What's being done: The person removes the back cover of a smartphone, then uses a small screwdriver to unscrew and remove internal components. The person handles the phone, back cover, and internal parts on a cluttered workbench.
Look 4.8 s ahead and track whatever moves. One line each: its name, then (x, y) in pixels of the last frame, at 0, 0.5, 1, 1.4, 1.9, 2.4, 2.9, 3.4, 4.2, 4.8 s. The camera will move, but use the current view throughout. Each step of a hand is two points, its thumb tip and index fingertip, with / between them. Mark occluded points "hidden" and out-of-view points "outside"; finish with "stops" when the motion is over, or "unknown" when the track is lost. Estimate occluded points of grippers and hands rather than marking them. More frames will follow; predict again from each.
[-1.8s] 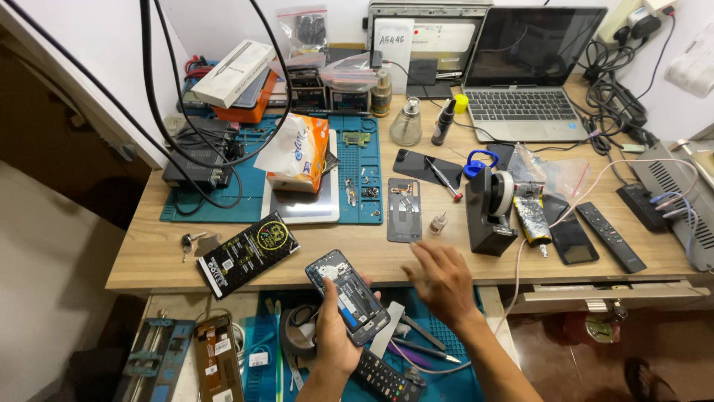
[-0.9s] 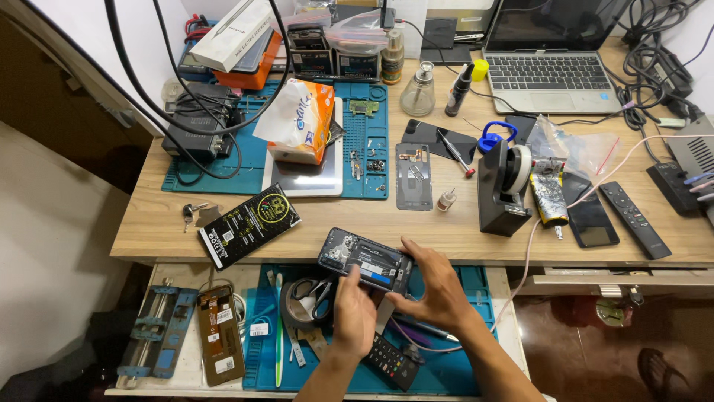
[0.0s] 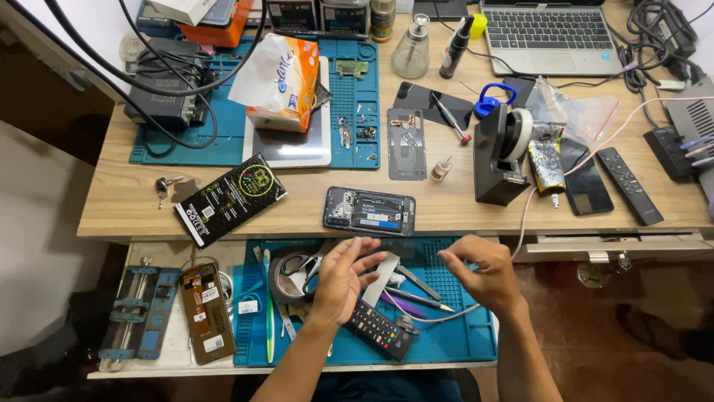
small screwdriver with red cap: (450, 117) (450, 117) (450, 117) (450, 117) (450, 117) (438, 105) (438, 60) (439, 179) (442, 194) (433, 193)
left hand: (357, 237)/(369, 242) (355, 239)/(336, 283) (267, 263)/(269, 257) (267, 272)/(257, 258) (285, 261)/(286, 259) (320, 221)/(320, 212) (324, 202)/(330, 201) (331, 213)/(324, 197) (340, 238)/(343, 211) (394, 249)/(392, 220)
right hand: (440, 251)/(438, 263) (419, 298)/(416, 300) (415, 288)/(415, 284) (414, 270)/(412, 262) (455, 201)/(455, 197) (450, 117)/(457, 114) (440, 69)/(446, 63) (438, 189)/(439, 177) (436, 200)/(438, 197) (428, 193)/(431, 195)

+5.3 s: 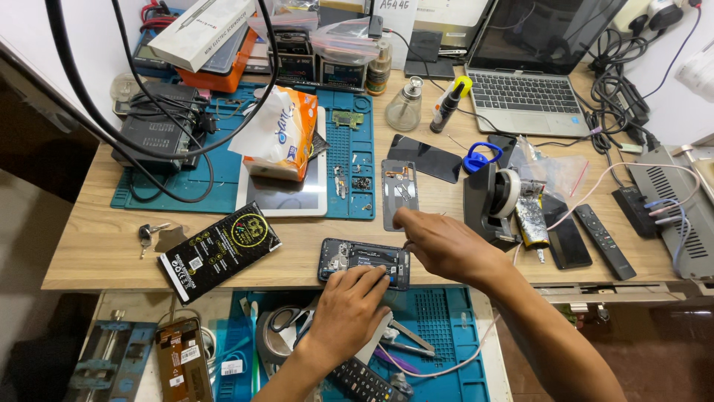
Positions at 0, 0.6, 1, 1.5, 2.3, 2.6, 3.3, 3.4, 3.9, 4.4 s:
small screwdriver with red cap: (409, 245) (414, 243) (419, 240) (418, 242) (421, 245) (422, 244) (425, 246) (427, 245) (432, 253) (427, 254)
left hand: (390, 308)/(389, 277) (391, 309)/(389, 279) (396, 305)/(393, 275) (399, 294)/(397, 260) (401, 295)/(399, 261) (401, 294)/(398, 261) (406, 289)/(399, 262) (406, 284)/(399, 257) (403, 250)/(399, 246) (395, 252)/(395, 246)
right hand: (413, 248)/(401, 231) (411, 241)/(410, 222) (403, 251)/(415, 216) (409, 241)/(418, 222) (429, 252)/(413, 231) (413, 251)/(419, 230) (419, 251)/(426, 241) (423, 251)/(424, 243) (434, 256)/(436, 252) (431, 255)/(432, 254)

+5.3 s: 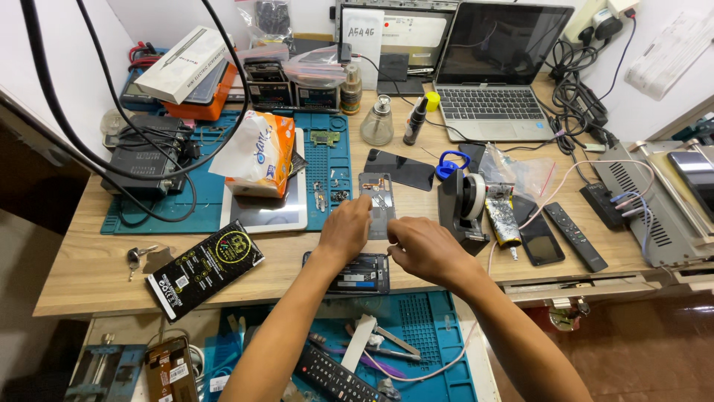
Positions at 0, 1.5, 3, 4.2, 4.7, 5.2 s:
left hand: (368, 220)/(367, 212) (376, 303)/(373, 255) (406, 295)/(384, 226) (376, 254)/(380, 251) stops
right hand: (396, 249)/(394, 245) (391, 252)/(387, 237) (393, 248)/(387, 230) (403, 247)/(401, 236) (408, 258)/(408, 251) (404, 261)/(403, 255)

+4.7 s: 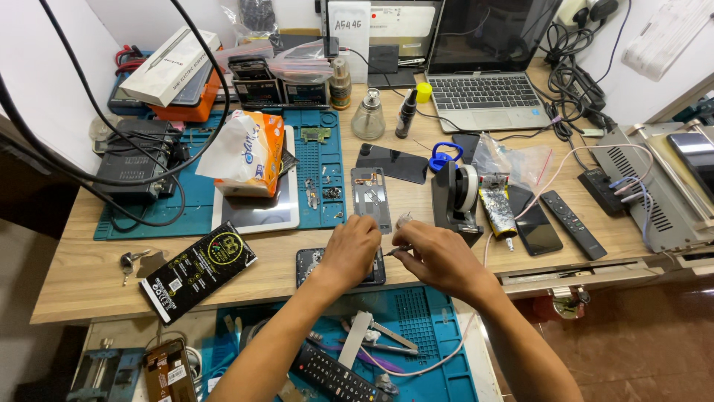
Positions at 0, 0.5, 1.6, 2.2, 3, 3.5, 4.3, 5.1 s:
small screwdriver with red cap: (398, 251) (394, 253) (395, 254) (396, 255) (391, 254) (380, 248) (379, 245) (386, 250)
left hand: (372, 248)/(371, 247) (370, 252)/(371, 244) (365, 211)/(361, 212) (373, 265)/(372, 244) (371, 286)/(372, 248) (369, 287)/(373, 248) stops
right hand: (399, 253)/(399, 246) (395, 257)/(394, 250) (396, 254)/(399, 254) (395, 255)/(401, 255) (392, 254)/(398, 254) (383, 251)/(377, 244) (384, 246)/(381, 237) (388, 251)/(380, 237)

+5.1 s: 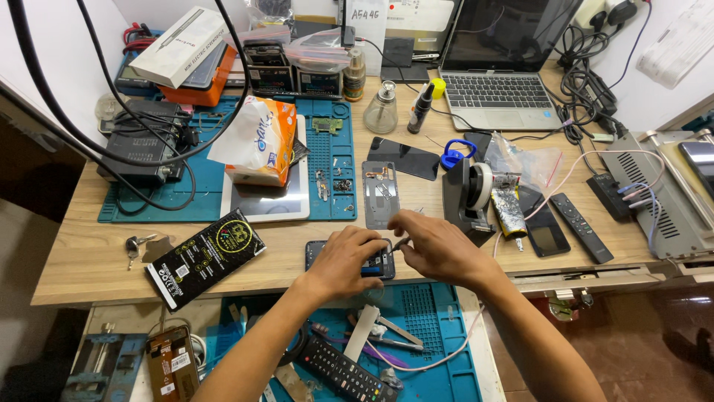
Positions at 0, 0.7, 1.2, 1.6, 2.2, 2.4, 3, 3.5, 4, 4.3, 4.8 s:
small screwdriver with red cap: (400, 243) (401, 245) (406, 244) (407, 245) (423, 249) (423, 249) (420, 255) (407, 255) (395, 250) (386, 245) (386, 242)
left hand: (381, 286)/(384, 245) (381, 286)/(386, 248) (381, 286)/(385, 247) (389, 279)/(386, 246) (386, 254)/(388, 251) (389, 253)/(390, 249) (380, 232)/(384, 225) (377, 211)/(374, 209) (375, 204)/(372, 203) (379, 201)/(376, 201) (366, 211)/(366, 209)
right hand: (403, 245)/(395, 230) (403, 250)/(395, 232) (403, 250)/(400, 230) (410, 249)/(406, 240) (428, 252)/(427, 246) (429, 253)/(428, 248) (424, 258)/(422, 252) (403, 257)/(408, 253) (400, 256)/(395, 253) (391, 249)/(382, 240) (391, 247)/(384, 237)

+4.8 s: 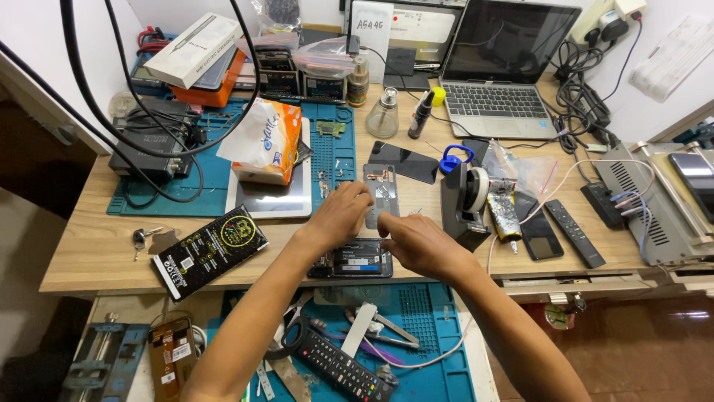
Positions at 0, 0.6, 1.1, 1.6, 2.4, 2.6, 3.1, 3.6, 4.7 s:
small screwdriver with red cap: (385, 238) (385, 245) (384, 238) (388, 242) (386, 245) (386, 246) (388, 246) (397, 249) (410, 260)
left hand: (367, 210)/(367, 208) (373, 279)/(376, 243) (373, 278)/(378, 246) (377, 279)/(382, 251) (377, 281)/(376, 259) (377, 280)/(376, 258) (377, 280)/(376, 258) (380, 266)/(376, 257) (374, 235)/(375, 235)
right hand: (390, 243)/(383, 234) (388, 247)/(388, 232) (384, 240)/(389, 226) (393, 242)/(387, 230) (393, 252)/(384, 238) (391, 250)/(383, 236) (396, 253)/(385, 238) (399, 253)/(393, 240) (411, 261)/(417, 261)

